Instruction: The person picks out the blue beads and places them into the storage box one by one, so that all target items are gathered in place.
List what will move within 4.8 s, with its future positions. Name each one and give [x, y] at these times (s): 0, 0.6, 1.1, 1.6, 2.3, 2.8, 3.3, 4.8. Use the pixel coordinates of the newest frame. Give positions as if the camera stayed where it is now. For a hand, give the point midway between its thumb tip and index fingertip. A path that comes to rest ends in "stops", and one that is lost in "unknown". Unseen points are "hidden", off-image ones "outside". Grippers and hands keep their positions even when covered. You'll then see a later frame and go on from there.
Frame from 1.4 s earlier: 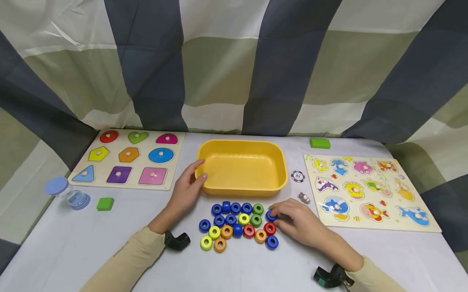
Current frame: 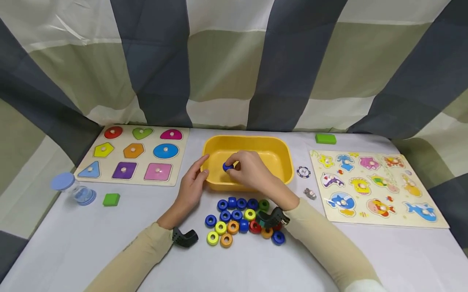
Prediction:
blue bead: [227, 167] [213, 172] stops
blue bead: [252, 204] [252, 204] [252, 204] [252, 204] [262, 207] [248, 187] [222, 164] [215, 165]
right hand: [231, 168] [220, 168] [260, 187] [264, 203] [263, 207] [247, 189] [227, 162] [213, 221]

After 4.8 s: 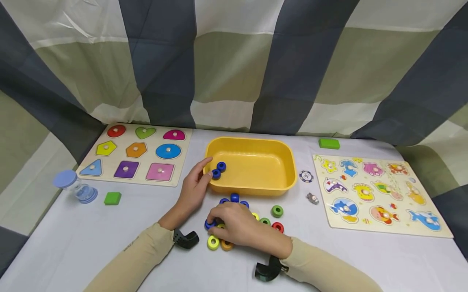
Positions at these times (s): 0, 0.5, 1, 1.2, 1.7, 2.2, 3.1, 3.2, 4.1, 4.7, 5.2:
blue bead: [210, 224] [219, 194] [234, 162] [232, 164] [225, 168] stops
blue bead: [227, 217] [227, 217] [227, 217] [227, 217] [227, 217] [227, 217] [226, 216] [227, 216] [231, 212] [237, 167] [232, 175]
right hand: [214, 223] [223, 193] [236, 161] [235, 165] [239, 156] [242, 197] [230, 216] [230, 215] [233, 211] [239, 168] [238, 173]

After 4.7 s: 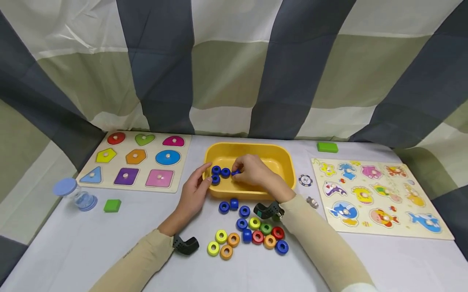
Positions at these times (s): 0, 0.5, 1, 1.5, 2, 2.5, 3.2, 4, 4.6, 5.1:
blue bead: [236, 172] [232, 180] [228, 180] stops
blue bead: [234, 204] [234, 204] [234, 204] [236, 208] [239, 212] [239, 212] [238, 196] [237, 181] stops
right hand: [238, 173] [237, 178] [238, 172] [232, 207] [238, 210] [238, 212] [241, 173] [244, 177] [232, 206] [232, 214]

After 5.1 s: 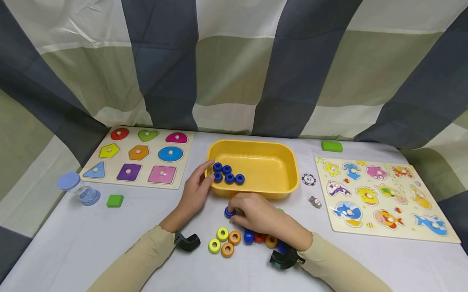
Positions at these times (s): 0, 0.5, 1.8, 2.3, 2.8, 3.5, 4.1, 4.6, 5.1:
blue bead: [230, 212] [232, 214] [248, 175] stops
blue bead: [253, 207] [253, 207] [253, 207] [253, 207] [252, 205] [254, 172] stops
right hand: [234, 212] [235, 215] [251, 172] [254, 172] [254, 204] [254, 174] [256, 169] [250, 186] [247, 223]

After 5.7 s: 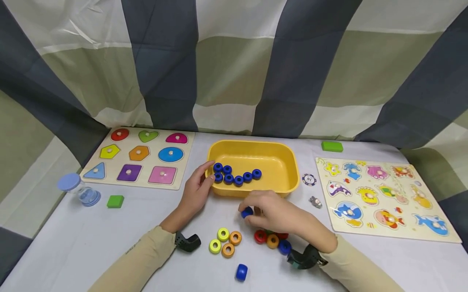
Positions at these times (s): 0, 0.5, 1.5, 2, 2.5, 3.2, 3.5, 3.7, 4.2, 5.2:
blue bead: [247, 213] [263, 164] [263, 168] stops
blue bead: [241, 273] [241, 273] [241, 273] [241, 273] [241, 275] [240, 270] [259, 174] [266, 162] [270, 163] [270, 165]
right hand: [246, 211] [261, 166] [264, 165] [241, 211] [237, 273] [238, 265] [259, 179] [264, 161] [272, 163] [273, 163]

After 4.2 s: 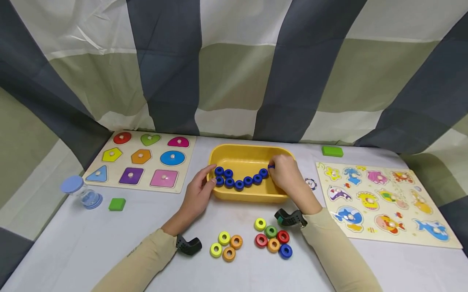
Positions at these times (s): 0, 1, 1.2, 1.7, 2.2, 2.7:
blue bead: [285, 251] [285, 251] [285, 251] [285, 251] [285, 249] [282, 180]
right hand: [273, 167] [274, 166] [271, 165] [283, 212] [282, 245] [280, 182]

